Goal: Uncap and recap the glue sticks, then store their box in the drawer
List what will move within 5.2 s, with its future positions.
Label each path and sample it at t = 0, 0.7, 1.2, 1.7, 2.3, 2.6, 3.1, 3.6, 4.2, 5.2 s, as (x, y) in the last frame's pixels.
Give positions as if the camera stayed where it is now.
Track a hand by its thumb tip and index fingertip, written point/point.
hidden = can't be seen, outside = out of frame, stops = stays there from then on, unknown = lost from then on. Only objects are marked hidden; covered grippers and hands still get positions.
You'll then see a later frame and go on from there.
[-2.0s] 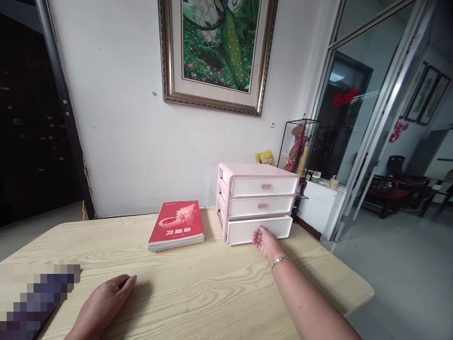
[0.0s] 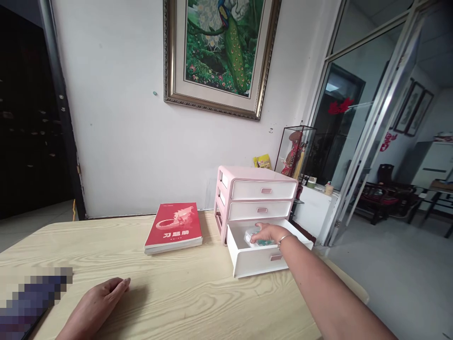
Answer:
white drawer with pink handle: (269, 249) (269, 249) (269, 249) (269, 249) (263, 239) (259, 233) stops
clear plastic hinged box: (257, 237) (269, 221) (215, 322) (213, 317) (213, 317) (213, 317) (213, 317) (213, 317) (211, 304) (203, 292)
left hand: (130, 279)/(126, 294) (131, 280)/(127, 293) (130, 282)/(126, 298) (130, 285)/(125, 300) (131, 281)/(127, 296) (131, 281)/(126, 298) (131, 281)/(126, 297) (169, 299)/(169, 290) (199, 336)/(207, 305) (204, 331)/(210, 301)
right hand: (254, 243)/(254, 226) (263, 224)/(265, 209) outside/(201, 278) (248, 271)/(247, 271) (265, 236)/(261, 243) (261, 230)/(256, 235) (258, 226)/(254, 233) (240, 278)/(240, 283) (231, 300)/(232, 305) (217, 319)/(211, 298)

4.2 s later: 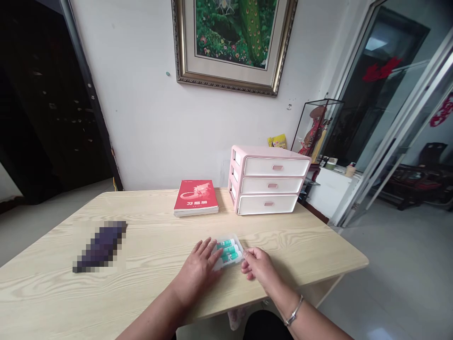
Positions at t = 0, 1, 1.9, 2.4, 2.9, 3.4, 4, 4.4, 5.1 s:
clear plastic hinged box: (226, 253) (220, 246) (220, 242) (219, 243) (219, 244) (218, 243) (218, 244) (222, 249) (216, 249)
left hand: (218, 267)/(223, 250) (221, 267)/(225, 249) (223, 263)/(225, 246) (223, 262)/(225, 245) (223, 264)/(225, 246) (222, 263)/(224, 246) (221, 263)/(224, 246) (212, 271)/(214, 239) (217, 257)/(215, 240)
right hand: (242, 249)/(242, 253) (231, 262)/(226, 248) (232, 257)/(228, 244) (235, 257)/(227, 245) (235, 258)/(229, 245) (233, 255)/(229, 244) (233, 252)/(230, 244) (242, 252)/(233, 242) (225, 252)/(217, 240)

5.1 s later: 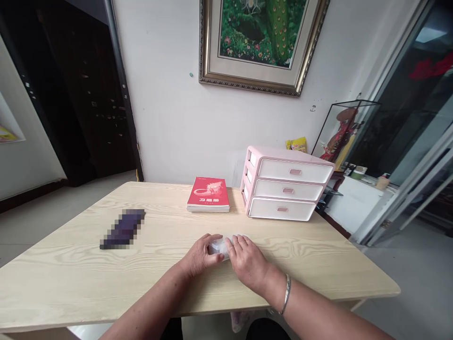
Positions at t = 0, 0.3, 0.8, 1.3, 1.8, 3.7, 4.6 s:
clear plastic hinged box: (224, 247) (220, 248) (233, 253) (231, 258) (229, 258) (232, 266) (231, 270)
green and white glue stick: (230, 245) (230, 245) (230, 245) (230, 245) (230, 245) (229, 255) hidden
green and white glue stick: (231, 253) (231, 253) (231, 253) (231, 253) (231, 253) (227, 264) hidden
left hand: (224, 256)/(223, 238) (223, 255)/(225, 245) (221, 259)/(223, 239) (218, 226)/(221, 236) (220, 228)/(223, 237) (219, 230)/(223, 239) (220, 232)/(224, 242)
right hand: (233, 252)/(225, 239) (230, 248)/(226, 245) (257, 245)/(249, 239) (248, 254)/(241, 250) (227, 256)/(233, 248) (232, 275)/(233, 255) unknown

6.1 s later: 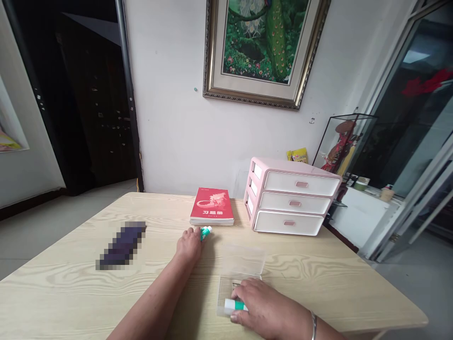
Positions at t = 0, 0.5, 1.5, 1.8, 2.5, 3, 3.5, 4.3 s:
clear plastic hinged box: (239, 293) (239, 293) (239, 293) (245, 281) (277, 265) stops
green and white glue stick: (204, 230) (205, 233) (204, 234) (202, 234) (203, 233) (209, 235) (207, 240) (204, 234)
green and white glue stick: (206, 233) (209, 238) (212, 236) (210, 235) (213, 238) (210, 243) (211, 250) (213, 245)
green and white glue stick: (238, 305) (238, 295) (216, 263) (209, 254) (209, 254) (209, 254) (209, 254) (209, 258)
left hand: (204, 240)/(200, 232) (208, 242)/(203, 231) (203, 235)/(204, 234) (207, 239)/(206, 234) (206, 244)/(206, 238) (201, 248)/(208, 241) (200, 244)/(203, 240) (199, 239)/(197, 239)
right hand: (232, 321)/(235, 307) (231, 301)/(237, 295) (206, 260)/(204, 256) (213, 289)/(213, 283) (267, 275)/(255, 262) (216, 240)/(211, 232) (219, 242)/(214, 238) (205, 257)/(208, 241)

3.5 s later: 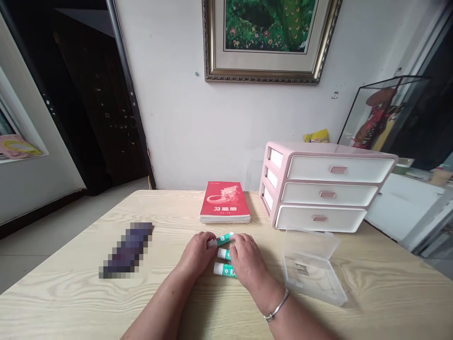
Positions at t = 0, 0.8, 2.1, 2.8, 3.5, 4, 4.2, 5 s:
green and white glue stick: (221, 241) (217, 234) (227, 255) (228, 260) (217, 238) (225, 226) (224, 224) (220, 225)
green and white glue stick: (226, 254) (229, 250) hidden hidden (246, 269) stops
green and white glue stick: (226, 270) (225, 270) (236, 276) (236, 276) (236, 276) (236, 276) (236, 276) (222, 254)
white glue stick cap: hidden hidden hidden (234, 253) (247, 235) (247, 235) hidden hidden
left hand: (213, 246)/(216, 241) (211, 240)/(210, 240) (226, 257)/(231, 256) (240, 266)/(233, 275) (223, 237)/(221, 241) (221, 230)/(226, 222) (221, 228)/(222, 224) (221, 258)/(216, 262)
right hand: (235, 245)/(229, 240) (220, 264)/(222, 243) (232, 236)/(229, 242) (238, 246)/(230, 245) (252, 226)/(246, 223) (250, 231)/(248, 229) (249, 237)/(247, 234) (244, 238)/(244, 245)

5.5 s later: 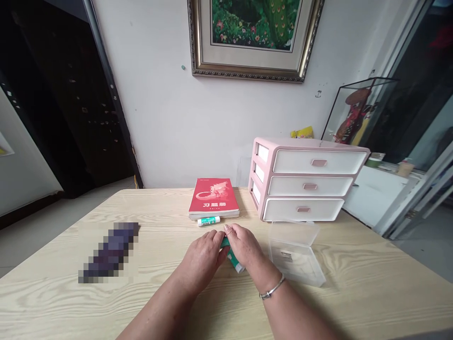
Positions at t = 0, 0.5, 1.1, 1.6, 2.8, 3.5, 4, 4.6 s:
green and white glue stick: (235, 261) (235, 261) (235, 261) (231, 261) (231, 244) (216, 260) (216, 238) (213, 233)
green and white glue stick: (224, 242) (225, 251) (211, 232) (209, 227) stops
white glue stick cap: (222, 241) (230, 241) (241, 224) hidden hidden hidden hidden hidden
white glue stick cap: hidden hidden (219, 247) hidden hidden (235, 245) (228, 240) hidden
left hand: (225, 247)/(224, 244) (229, 241)/(227, 257) (210, 234)/(213, 227) (226, 241)/(220, 238) (233, 246)/(227, 253) (220, 242)/(224, 265) (214, 243)/(214, 238) (213, 236)/(210, 224)
right hand: (228, 226)/(226, 236) (233, 231)/(227, 231) (242, 224)/(242, 222) (241, 233)/(240, 237) (235, 230)/(228, 228) (241, 230)/(235, 232) (225, 242)/(224, 239) (227, 242)/(223, 237)

